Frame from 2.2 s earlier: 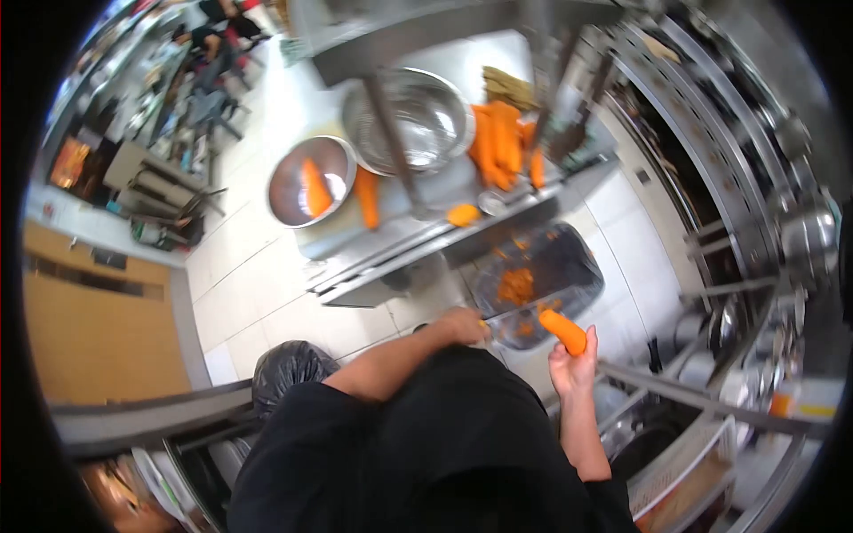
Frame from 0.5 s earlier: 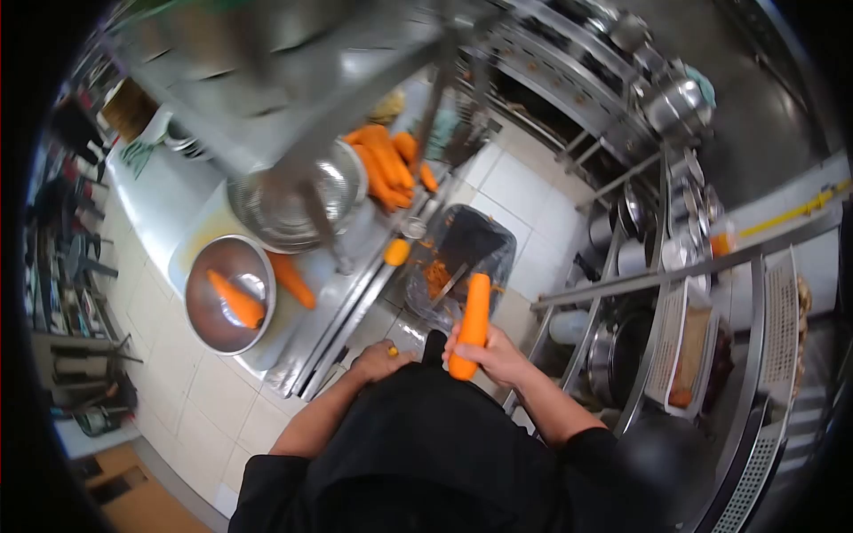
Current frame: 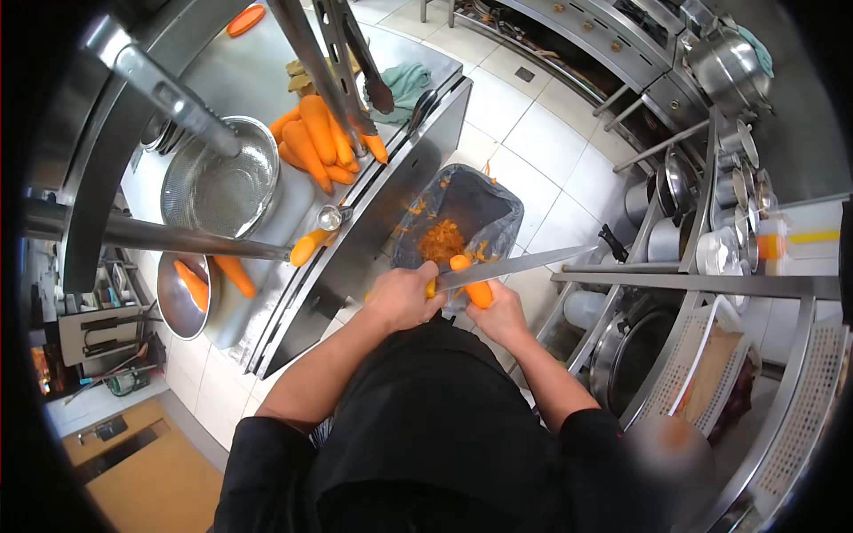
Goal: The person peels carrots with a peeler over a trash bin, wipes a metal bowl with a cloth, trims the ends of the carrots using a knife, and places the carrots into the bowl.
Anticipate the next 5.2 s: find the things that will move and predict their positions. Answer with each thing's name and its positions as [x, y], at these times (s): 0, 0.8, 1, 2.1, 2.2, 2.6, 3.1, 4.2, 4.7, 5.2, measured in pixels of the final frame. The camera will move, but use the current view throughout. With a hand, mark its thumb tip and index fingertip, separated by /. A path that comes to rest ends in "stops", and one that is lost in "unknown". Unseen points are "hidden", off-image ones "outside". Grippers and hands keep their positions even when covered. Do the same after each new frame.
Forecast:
long knife with yellow handle: [490, 269] [506, 234] [503, 234] [350, 330] [347, 329] [354, 323] [365, 313] [520, 277] [525, 288] [457, 272]
peeled carrot: [472, 281] [498, 288] [498, 289] [167, 269] [181, 269] [186, 282] stops
peeled carrot: [193, 285] [193, 285] [193, 285] [193, 285] [193, 285] [161, 277] [407, 325] [508, 265] [517, 266] [521, 288]
left hand: [441, 293]/[425, 282] [494, 289]/[485, 285] [495, 291]/[488, 285] [353, 344]/[349, 339] [352, 345]/[347, 342] [353, 346]/[353, 341] [372, 331]/[363, 333] [478, 300]/[464, 283] [481, 293]/[471, 277] [431, 304]/[421, 297]
right hand: [469, 301]/[475, 282] [498, 287]/[500, 274] [506, 285]/[506, 273] [175, 311]/[170, 286] [183, 307]/[185, 276] [164, 309]/[172, 279] [382, 338]/[391, 321] [532, 255]/[513, 258] [538, 258]/[520, 259] [533, 268]/[518, 273]

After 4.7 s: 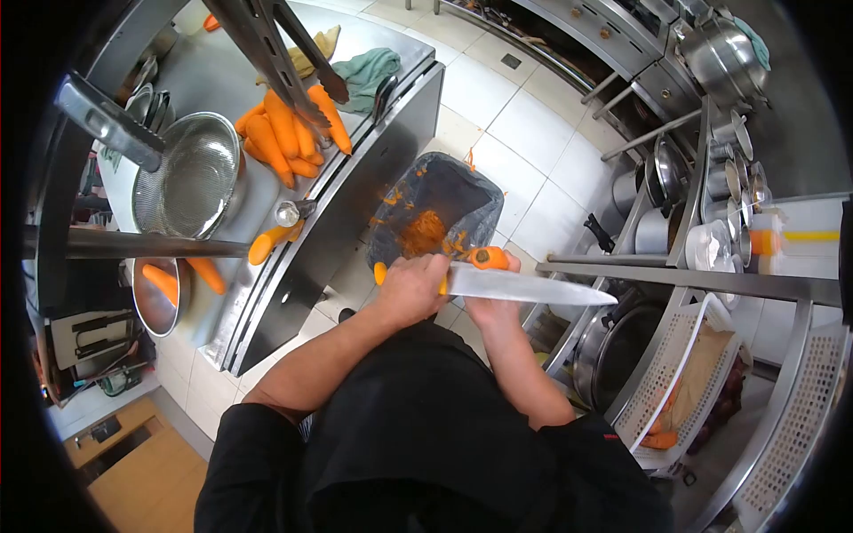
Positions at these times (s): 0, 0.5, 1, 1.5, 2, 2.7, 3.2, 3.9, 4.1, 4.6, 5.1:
long knife with yellow handle: [496, 284] [429, 265] [469, 302] [445, 293] [422, 275] [327, 319] [325, 322] [358, 276] [425, 291] [466, 305] [468, 288]
peeled carrot: [489, 260] [495, 282] [464, 275] [470, 284] [481, 299] [170, 302] [166, 274] stops
peeled carrot: [208, 274] [208, 274] [208, 274] [208, 274] [208, 274] [208, 274] [208, 274] [363, 308] [430, 295] [449, 284] [456, 292]
left hand: [448, 289]/[438, 272] [402, 298]/[392, 292] [424, 314]/[415, 292] [412, 302]/[402, 289] [389, 305]/[381, 294] [324, 344]/[320, 338] [318, 349]/[316, 339] [345, 326]/[334, 312] [377, 318]/[366, 306] [419, 317]/[408, 299] [421, 305]/[413, 295]
right hand: [510, 252]/[490, 253] [507, 262]/[491, 267] [479, 262]/[461, 265] [483, 273]/[471, 273] [485, 280]/[471, 285] [156, 343]/[142, 302] [201, 282]/[196, 246] [338, 327]/[349, 296] [403, 309]/[420, 284] [424, 302]/[441, 284] [441, 306]/[446, 292]

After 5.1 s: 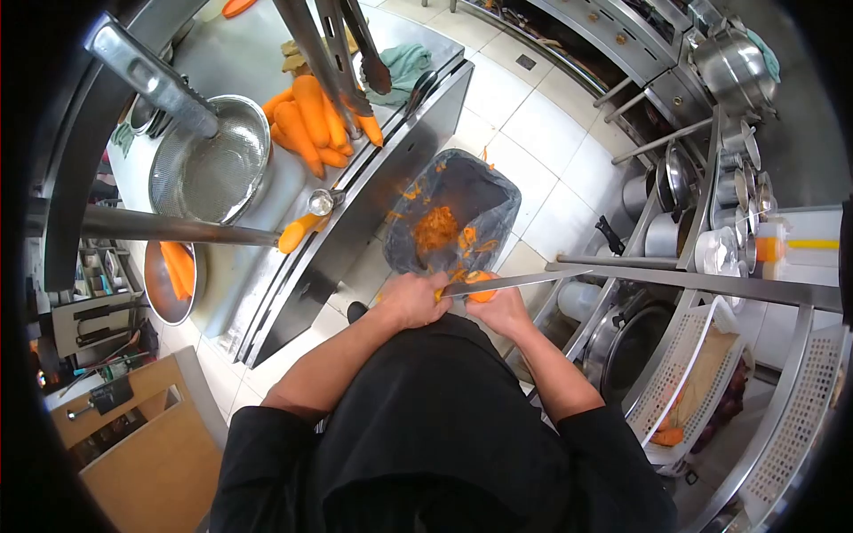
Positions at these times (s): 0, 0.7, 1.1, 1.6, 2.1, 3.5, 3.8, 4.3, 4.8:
long knife with yellow handle: [493, 282] [434, 265] [448, 252] [452, 248] [502, 290] hidden [364, 307] [358, 299] [367, 300]
peeled carrot: [481, 286] [487, 292] [490, 284] [488, 282] [486, 270] [357, 297] [165, 290] [169, 280] [169, 280]
left hand: [447, 299]/[439, 289] [412, 293]/[403, 289] [431, 291]/[418, 286] [440, 292]/[423, 288] [454, 303]/[444, 282] [386, 301]/[386, 290] [364, 317]/[362, 299] [340, 333]/[334, 324] [355, 335]/[343, 330]
right hand: [467, 300]/[472, 286] [471, 307]/[479, 282] [470, 293]/[488, 266] [499, 262]/[513, 249] [510, 270]/[494, 267] [358, 317]/[355, 282] [168, 319]/[144, 310] [272, 212]/[290, 207] [372, 137]/[374, 136]

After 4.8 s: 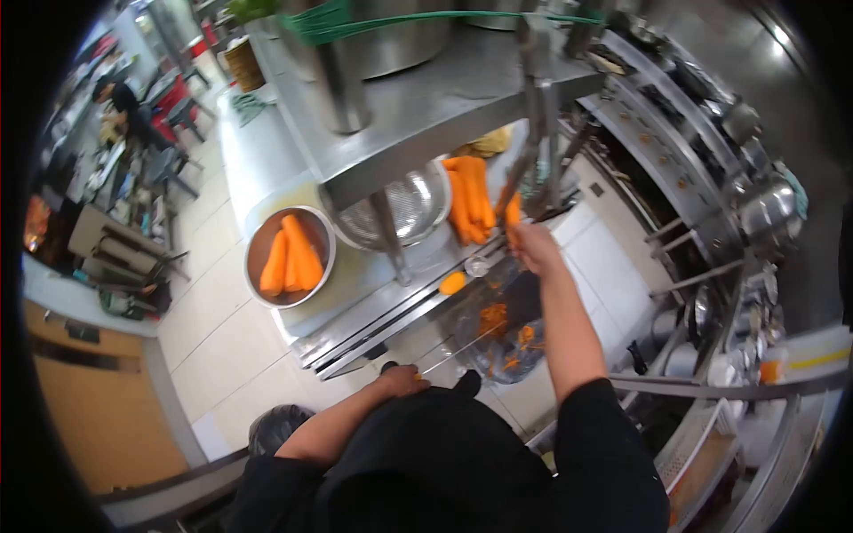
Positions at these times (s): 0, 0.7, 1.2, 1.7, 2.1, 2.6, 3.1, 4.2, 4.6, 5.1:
long knife with yellow handle: [448, 358] [564, 351] [575, 367] [539, 342] [569, 331] [574, 358] [550, 344] [470, 356] [443, 358] [445, 360]
peeled carrot: [513, 213] [562, 343] [560, 352] [561, 361] [563, 354] [557, 366] [562, 379] [283, 242] stops
left hand: [429, 384]/[413, 378] [534, 360]/[524, 346] [543, 369]/[538, 354] [513, 352]/[503, 344] [537, 349]/[526, 341] [540, 363]/[536, 351] [521, 358]/[514, 348] [412, 374]/[412, 361] [418, 383]/[407, 377] [429, 392]/[421, 386]
right hand: [513, 230]/[511, 229] [546, 351]/[558, 339] [544, 361]/[552, 350] [550, 366]/[557, 355] [580, 348]/[581, 345] [575, 364]/[566, 359] [577, 370]/[568, 369] [323, 309]/[326, 290] [458, 200]/[467, 183] [460, 199]/[466, 188]

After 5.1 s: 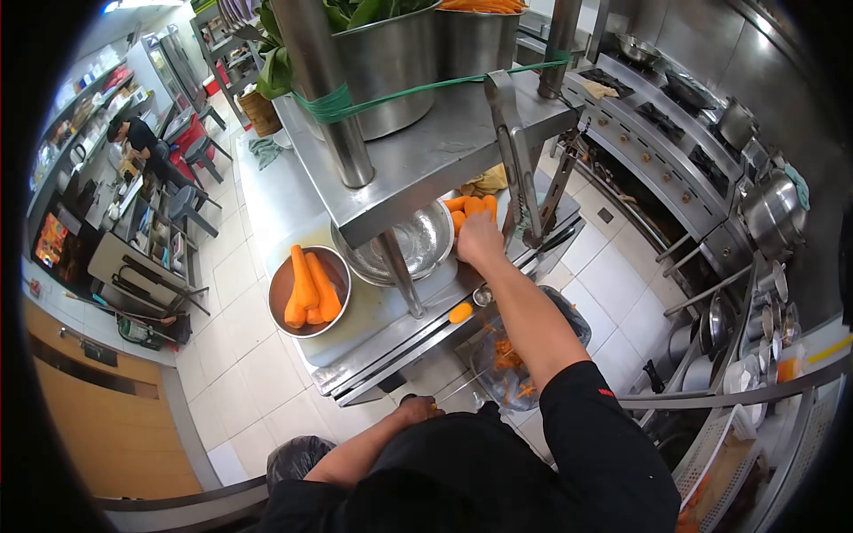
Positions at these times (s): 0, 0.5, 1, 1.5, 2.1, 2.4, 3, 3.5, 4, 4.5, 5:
long knife with yellow handle: [460, 388] [463, 393] [474, 381] [588, 390] [546, 382] [542, 361] [579, 374] [556, 368] [533, 354] [533, 360] [467, 370]
peeled carrot: [475, 208] [479, 212] [586, 304] [572, 380] [571, 391] [579, 377] [569, 384] [573, 394] [571, 380] [574, 391] [440, 348]
left hand: [444, 418]/[437, 413] [457, 422]/[440, 416] [456, 411]/[444, 403] [550, 395]/[547, 380] [521, 390]/[514, 381] [515, 386]/[506, 380] [549, 386]/[544, 376] [529, 385]/[520, 378] [510, 380]/[502, 375] [506, 381]/[500, 374] [468, 380]/[467, 371]
right hand: [465, 236]/[470, 224] [459, 234]/[460, 217] [585, 293]/[595, 265] [555, 392]/[566, 378] [559, 398]/[564, 388] [577, 374]/[582, 367] [585, 384]/[573, 379] [587, 392]/[576, 386] [572, 388]/[581, 375] [570, 397]/[586, 384] [458, 348]/[426, 333]

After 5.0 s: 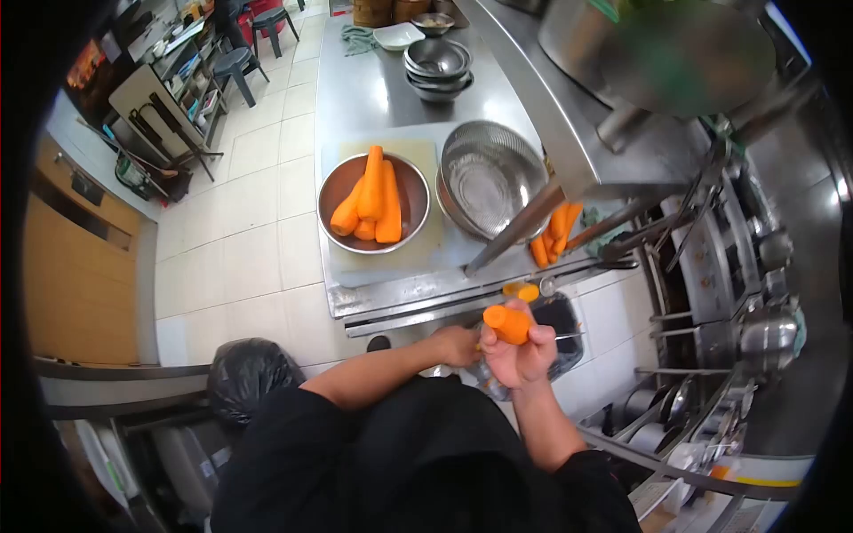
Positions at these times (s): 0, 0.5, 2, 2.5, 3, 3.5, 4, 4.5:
long knife with yellow handle: [482, 345] [506, 341] [501, 353] [446, 355] [476, 354] [492, 348] [583, 369] [583, 403]
peeled carrot: [508, 322] [536, 338] [482, 323] [404, 198] stops
peeled carrot: [561, 214] [561, 214] [561, 214] [562, 208] [562, 203] [588, 272] [581, 376] [573, 379]
left hand: [481, 355]/[480, 346] [484, 356]/[477, 343] [495, 366]/[487, 367] [458, 356]/[446, 358] [462, 375]/[445, 376] [478, 370]/[461, 373] [553, 374]/[548, 361] [555, 394]/[561, 378]
right hand: [539, 333]/[512, 305] [562, 344]/[540, 316] [489, 344]/[494, 310] [408, 286]/[416, 264] [551, 217]/[559, 216] [597, 286]/[587, 274] [570, 376]/[584, 367] [565, 385]/[582, 372]

